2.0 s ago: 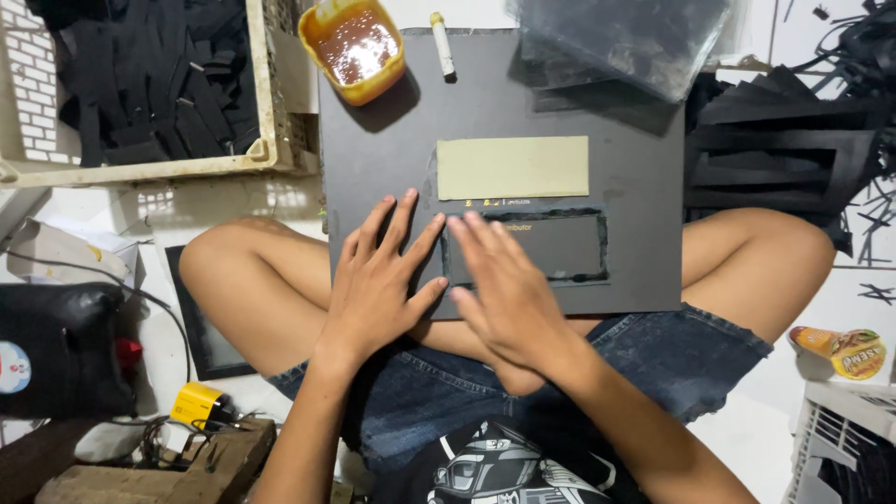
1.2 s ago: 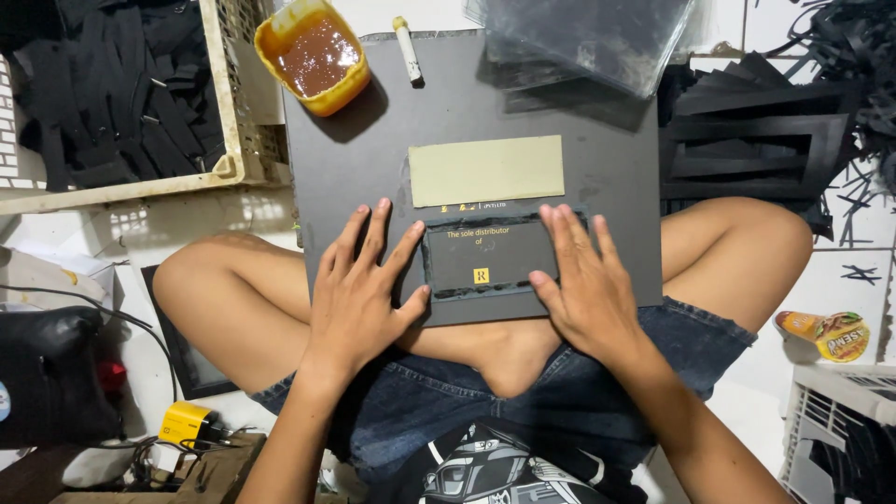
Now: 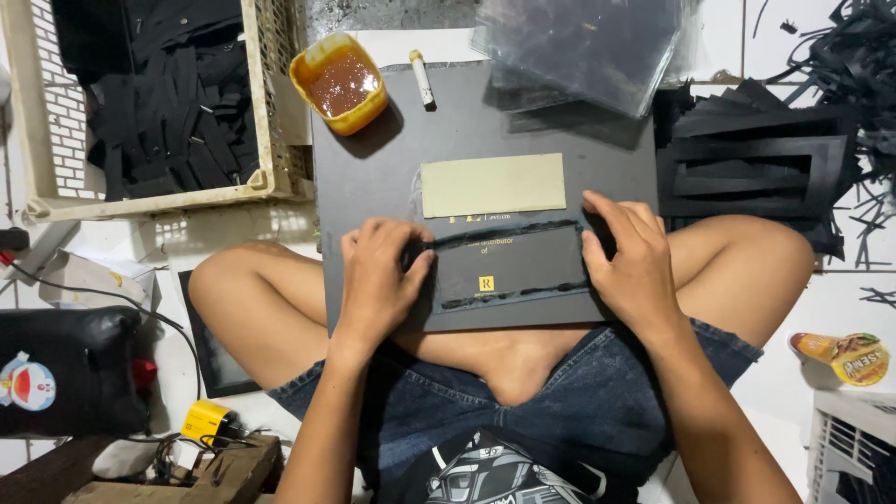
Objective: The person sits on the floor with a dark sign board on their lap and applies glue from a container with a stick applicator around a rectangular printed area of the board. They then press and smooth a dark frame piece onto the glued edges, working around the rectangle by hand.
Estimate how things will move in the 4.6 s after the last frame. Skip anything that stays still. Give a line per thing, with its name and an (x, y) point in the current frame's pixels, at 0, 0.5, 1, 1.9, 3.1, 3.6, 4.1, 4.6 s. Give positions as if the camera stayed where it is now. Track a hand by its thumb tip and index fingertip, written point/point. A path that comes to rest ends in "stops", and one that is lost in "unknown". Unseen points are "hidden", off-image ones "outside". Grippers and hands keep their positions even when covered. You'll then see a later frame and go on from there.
black rectangular frame with clear film: (507, 265) (531, 256) (491, 260) (490, 259) (493, 259) stops
left hand: (433, 258)/(432, 244) (452, 262)/(462, 260) (400, 317)/(414, 298) (440, 297)/(424, 230) (432, 299)/(419, 229) (432, 298)/(420, 229) (433, 300)/(421, 229) (421, 257)/(419, 223)
right hand: (585, 234)/(582, 195) (621, 229)/(612, 208) (618, 284)/(594, 273) (511, 282)/(524, 218) (449, 287)/(447, 226) (522, 278)/(531, 213) (570, 268)/(575, 214) (575, 239)/(579, 199)

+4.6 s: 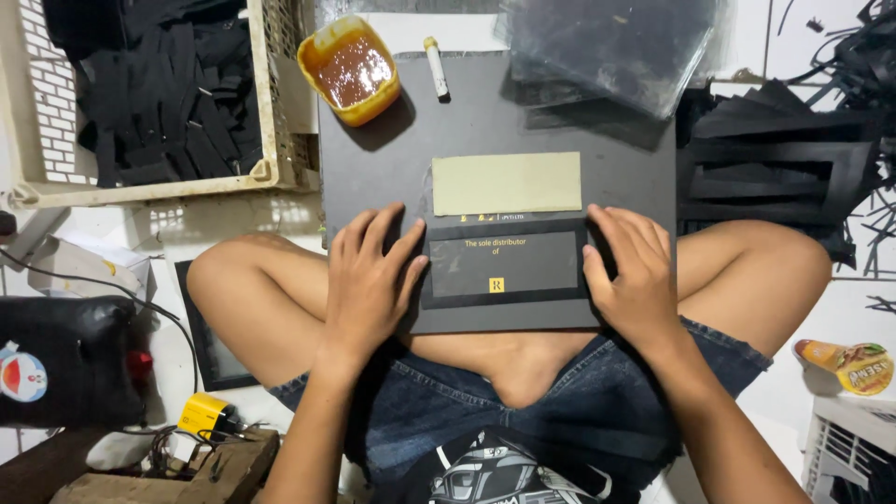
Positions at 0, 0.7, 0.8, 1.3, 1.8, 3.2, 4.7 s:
black rectangular frame with clear film: (504, 263) (532, 266) (539, 272) (509, 283) (505, 272) (491, 276) (486, 278)
left hand: (426, 258)/(425, 224) (465, 282)/(463, 281) (470, 286)/(470, 284) (428, 341)/(429, 313) (424, 295)/(421, 243) (409, 266)/(413, 254) (408, 266)/(410, 249)
right hand: (584, 244)/(590, 204) (606, 251)/(634, 186) (617, 257)/(633, 200) (630, 304)/(621, 275) (582, 271)/(593, 217) (437, 315)/(410, 292) (439, 342)/(416, 320)

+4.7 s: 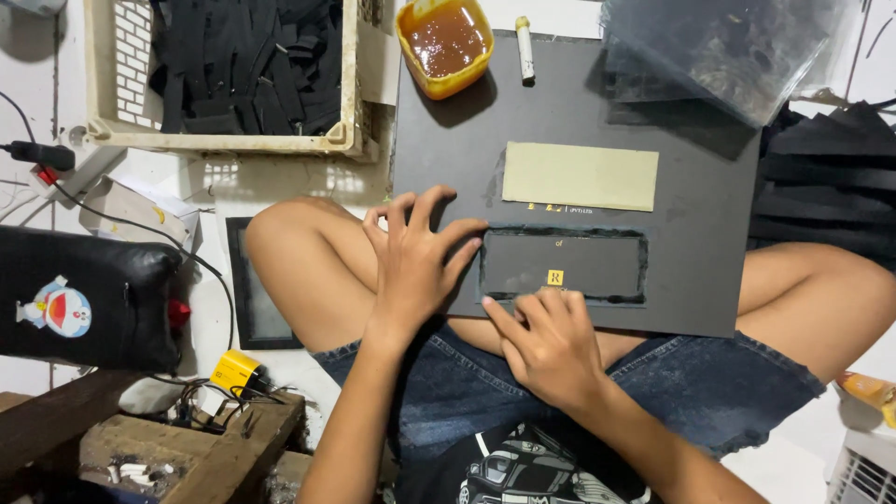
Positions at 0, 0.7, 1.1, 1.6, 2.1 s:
black rectangular frame with clear film: (563, 266) (572, 265) (577, 269) (581, 268) (586, 267)
left hand: (477, 243)/(482, 226) (491, 300)/(487, 226) (496, 302)/(494, 229) stops
right hand: (502, 325)/(481, 299) (569, 327)/(546, 299) (660, 334)/(633, 306) (698, 306)/(695, 273) (674, 270)/(662, 234)

